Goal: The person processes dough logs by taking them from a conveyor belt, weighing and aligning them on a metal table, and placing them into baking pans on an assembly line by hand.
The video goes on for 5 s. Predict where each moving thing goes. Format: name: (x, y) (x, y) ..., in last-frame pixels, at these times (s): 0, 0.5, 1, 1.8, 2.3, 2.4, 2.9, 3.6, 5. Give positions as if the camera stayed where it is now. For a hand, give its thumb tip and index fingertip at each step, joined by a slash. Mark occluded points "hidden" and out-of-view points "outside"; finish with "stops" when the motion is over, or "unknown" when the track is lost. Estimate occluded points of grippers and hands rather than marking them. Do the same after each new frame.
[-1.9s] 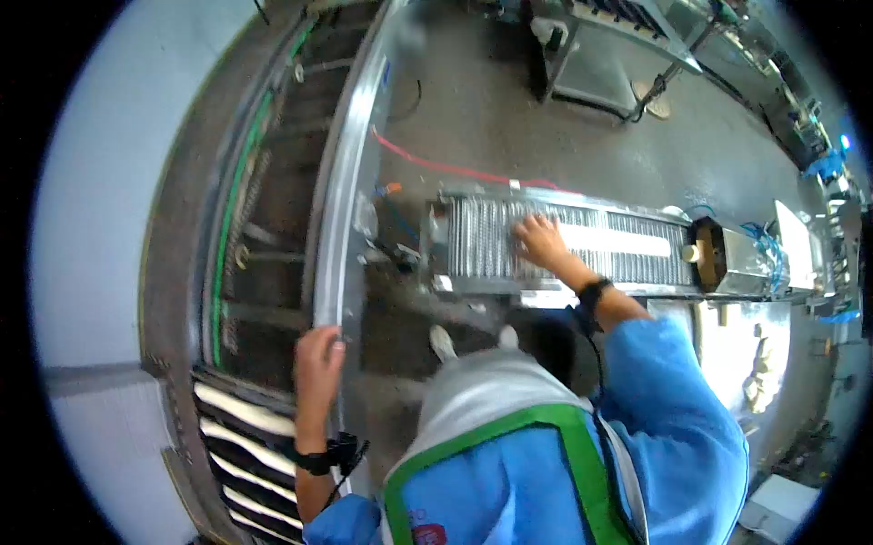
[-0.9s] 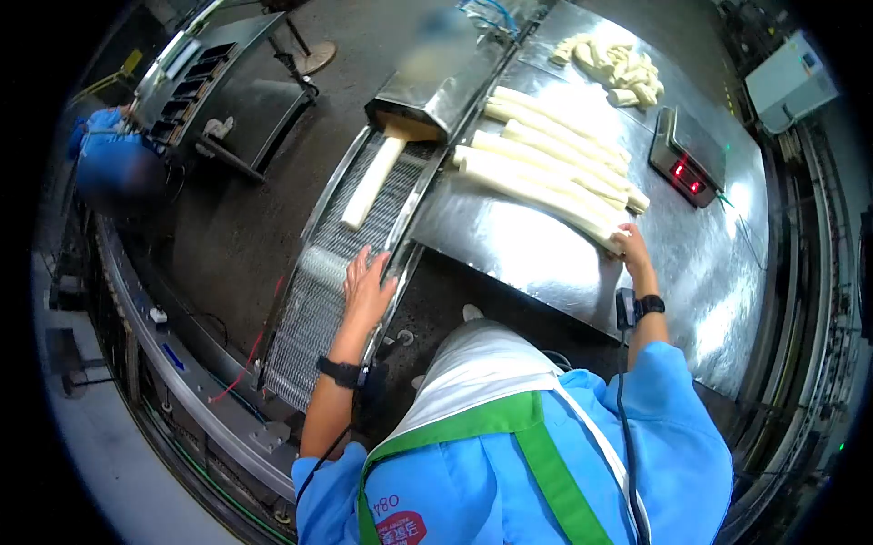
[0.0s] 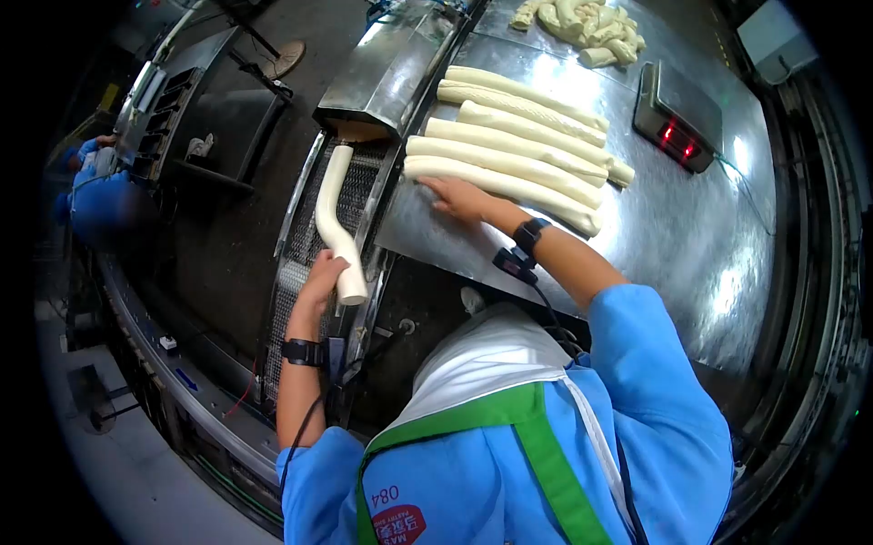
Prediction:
long pale dough log: (505, 184) (479, 178) (479, 178) (479, 178) (479, 178) (479, 178) (479, 178) (479, 178) (102, 426)
long pale dough log: (331, 225) (473, 212) (461, 224) (467, 209) (465, 205) (464, 204) (463, 204) (463, 189) (112, 453)
long pale dough log: hidden (348, 155) (348, 155) (346, 178) (336, 199) (330, 209) (318, 246) (176, 365) (173, 460)
left hand: (348, 262)/(344, 253) (452, 239)/(449, 220) (450, 241)/(447, 214) (329, 233)/(311, 214) (310, 267)/(300, 242) (309, 280)/(294, 256) (303, 314)/(288, 305) (144, 396)/(147, 376) (189, 433)/(184, 429)
right hand: (434, 206)/(422, 185) (547, 246)/(543, 219) (561, 247)/(562, 224) (556, 234)/(558, 215) (549, 239)/(553, 217) (545, 238)/(549, 215) (538, 240)/(545, 215) (537, 213)/(541, 195) (93, 436)/(93, 421)

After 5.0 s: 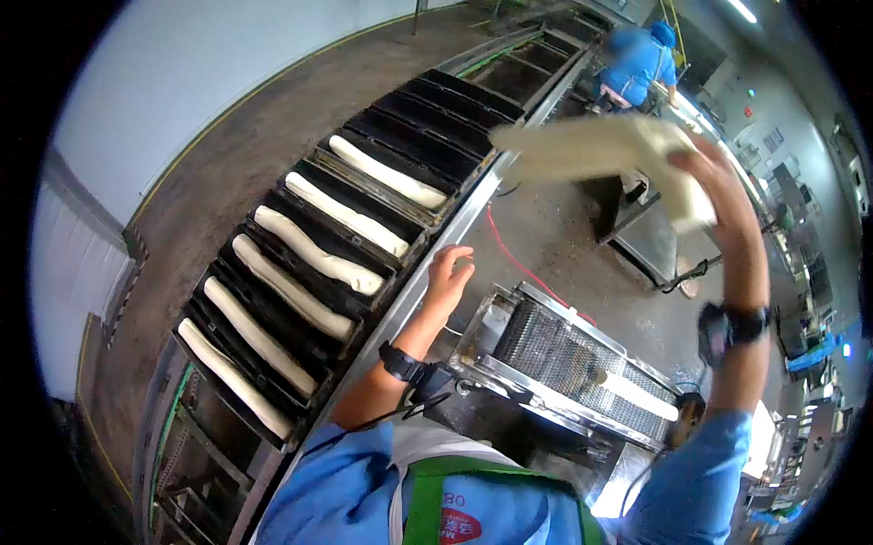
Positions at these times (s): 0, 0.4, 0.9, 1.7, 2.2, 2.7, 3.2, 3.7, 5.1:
long pale dough log: (621, 136) (435, 125) (435, 125) (435, 125) (434, 128) (434, 134) (430, 133) (461, 112) hidden
long pale dough log: (607, 157) (421, 146) (417, 157) (398, 163) (388, 177) (388, 177) (388, 177) (388, 177) hidden
long pale dough log: (638, 396) (638, 396) (604, 343) (523, 67) (443, 133) (443, 133) (443, 133) (443, 133) hidden
long pale dough log: hidden hidden (676, 382) hidden hidden (667, 252) (603, 65) (497, 102) hidden
left hand: (469, 268)/(472, 255) (438, 237)/(430, 220) (418, 170)/(417, 165) (431, 154)/(426, 148) (486, 179)/(467, 184) (466, 189)/(462, 189) (467, 186)/(460, 183) (510, 133)/(501, 138) (637, 219)/(641, 212)
right hand: (680, 160)/(658, 146) (536, 174)/(536, 156) (629, 362)/(633, 344) (545, 58)/(541, 61) (615, 256)/(617, 240) (653, 246)/(654, 236) (625, 73)/(621, 67) (583, 178)/(578, 168) (699, 372)/(704, 381)

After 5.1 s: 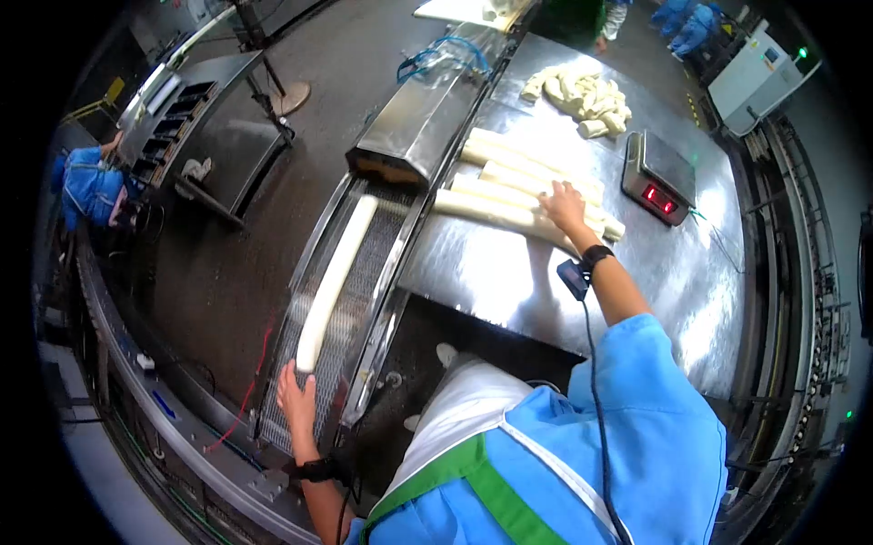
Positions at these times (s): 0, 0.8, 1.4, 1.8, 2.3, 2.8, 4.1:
long pale dough log: (334, 279) (424, 266) (491, 241) (512, 240) stops
long pale dough log: (535, 154) (520, 156) (520, 200) (514, 247) (509, 297) (491, 259) (490, 255)
long pale dough log: hidden (403, 179) (403, 179) (403, 179) (403, 179) (316, 316) (281, 420)
left hand: (309, 382)/(291, 366) (460, 292)/(449, 278) (494, 255)/(498, 255) (492, 233)/(488, 236) (490, 253)/(483, 252) (358, 290)/(343, 276) (287, 457)/(291, 455)
right hand: (541, 200)/(552, 183) (560, 183)/(565, 171) (542, 225)/(528, 208) (550, 300)/(536, 272) (559, 300)/(541, 295) (561, 283)/(562, 265) (552, 281)/(558, 265)

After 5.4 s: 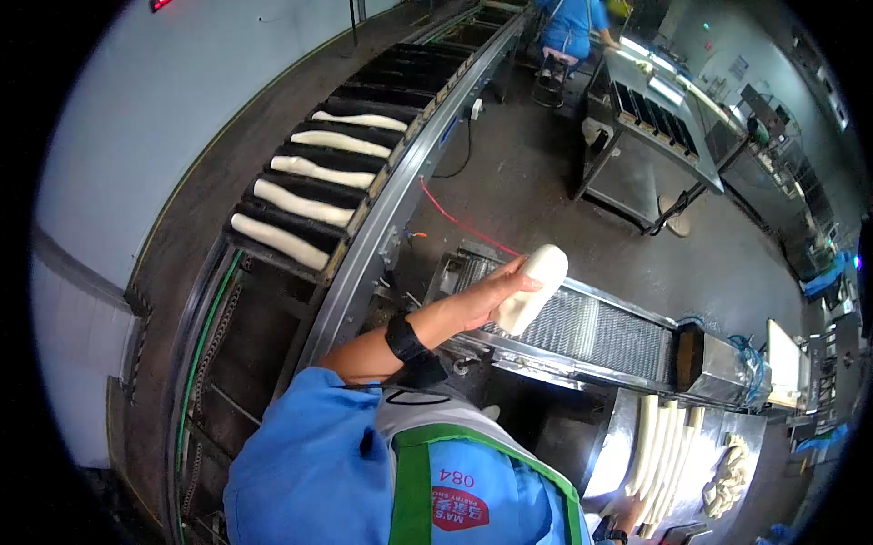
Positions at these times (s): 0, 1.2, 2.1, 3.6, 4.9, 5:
long pale dough log: (659, 447) (672, 422) (431, 44) (370, 138) (323, 171) (322, 173)
long pale dough log: (645, 444) (652, 433) (430, 68) (291, 194) stops
long pale dough log: (537, 281) (264, 222) stops
long pale dough log: (668, 456) hidden hidden hidden (659, 303) (630, 247)
long pale dough log: (678, 461) hidden hidden hidden (663, 287) (639, 226)
left hand: (540, 283)/(545, 264) (433, 151)/(436, 157) (410, 182)/(409, 173) (373, 139)/(371, 137) (350, 198)/(357, 189) (346, 203)/(356, 193)
right hand: (628, 494)/(637, 491) (628, 462)/(635, 459) (437, 45)/(436, 48) (645, 312)/(655, 298) (676, 301)/(681, 309) (673, 241)/(675, 248)

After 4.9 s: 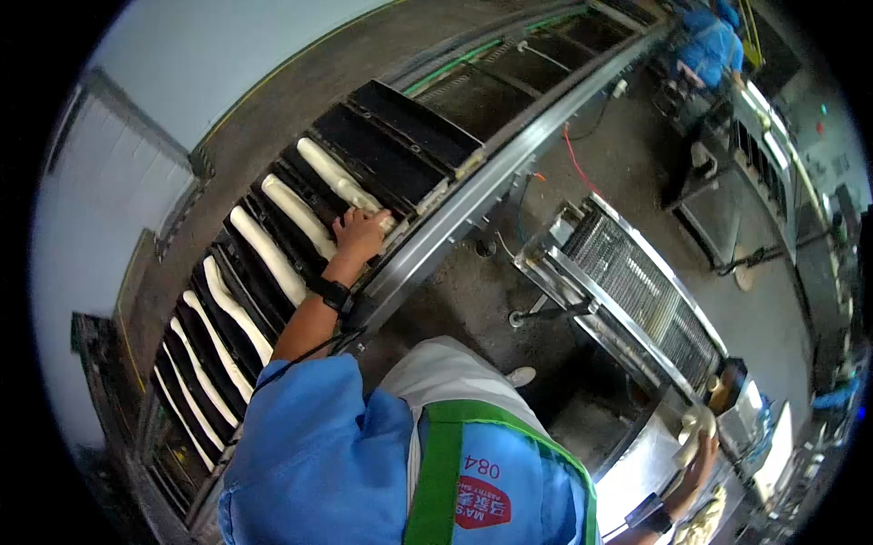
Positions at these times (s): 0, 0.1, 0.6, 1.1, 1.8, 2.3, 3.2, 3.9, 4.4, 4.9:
long pale dough log: (341, 181) (340, 186) (324, 194) (322, 183) (322, 189) (322, 189) hidden hidden hidden hidden
long pale dough log: (692, 433) (694, 404) (413, 92) (368, 166) (362, 181) (355, 192) hidden hidden hidden hidden
long pale dough log: (703, 420) (712, 386) (442, 77) (388, 136) (386, 157) (380, 167) hidden hidden hidden hidden
long pale dough log: hidden hidden hidden hidden hidden hidden (698, 210) (711, 201) (711, 365) (712, 377)
long pale dough log: hidden hidden hidden hidden hidden hidden (743, 273) (743, 273) (743, 273) (718, 254)
left hand: (376, 231)/(387, 214) (371, 239)/(385, 222) (357, 250)/(365, 233) (371, 196)/(371, 180) (373, 200)/(370, 188) (353, 187)/(335, 181) (576, 87)/(574, 82) (728, 197)/(723, 197) (723, 303)/(734, 302) (705, 234)/(711, 229)
right hand: (707, 437)/(708, 434) (733, 416)/(732, 404) (470, 129)/(489, 110) (430, 173)/(435, 163) (427, 195)/(420, 186) (550, 159)/(545, 154) (669, 242)/(670, 241) (710, 326)/(707, 327) (707, 387)/(706, 393) (697, 411)/(707, 408)

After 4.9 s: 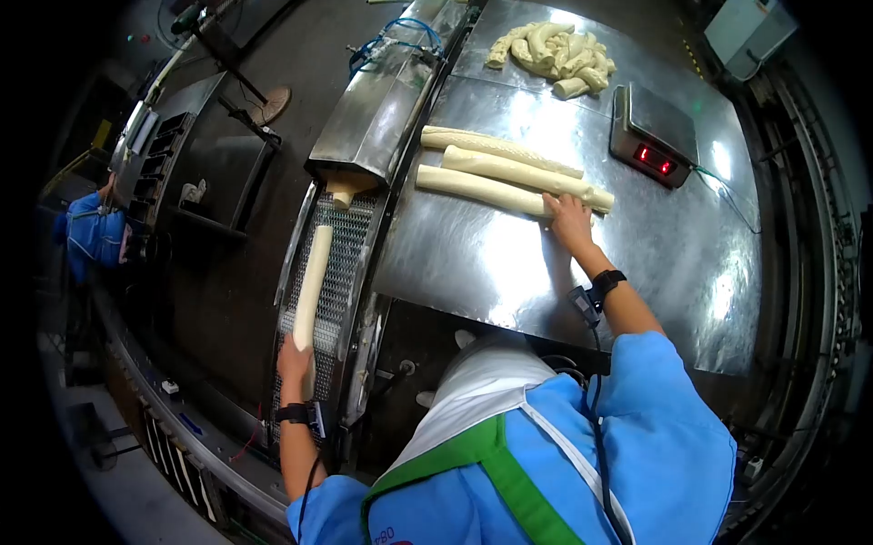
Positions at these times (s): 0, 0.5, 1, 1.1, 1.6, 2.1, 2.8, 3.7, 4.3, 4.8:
long pale dough log: (311, 290) (456, 240) (509, 205) (509, 205) (509, 205) (509, 205) (496, 186) (195, 295) (99, 354) (146, 396)
long pale dough log: (341, 198) (341, 198) (341, 198) (341, 198) (341, 198) (341, 198) (273, 305) (171, 430) (171, 430) (173, 439)
long rough-textured dough log: (502, 149) (502, 149) (494, 141) (490, 139) (461, 166) (490, 240) (481, 215) (332, 238) (104, 362) (158, 412)
left hand: (308, 348)/(291, 332) (452, 274)/(447, 256) (366, 314)/(371, 311) (356, 320)/(361, 316) (401, 272)/(406, 266) (344, 274)/(337, 256) (254, 322)/(266, 316) (168, 412)/(174, 414) (169, 412)/(168, 412) (173, 415)/(174, 419)
right hand: (561, 217)/(547, 195) (553, 198)/(547, 175) (541, 162)/(550, 153) (534, 157)/(548, 149) (492, 191)/(490, 169) (559, 246)/(560, 223) (549, 251)/(541, 207) (330, 254)/(353, 224) (91, 377)/(95, 369) (170, 315)/(164, 312)

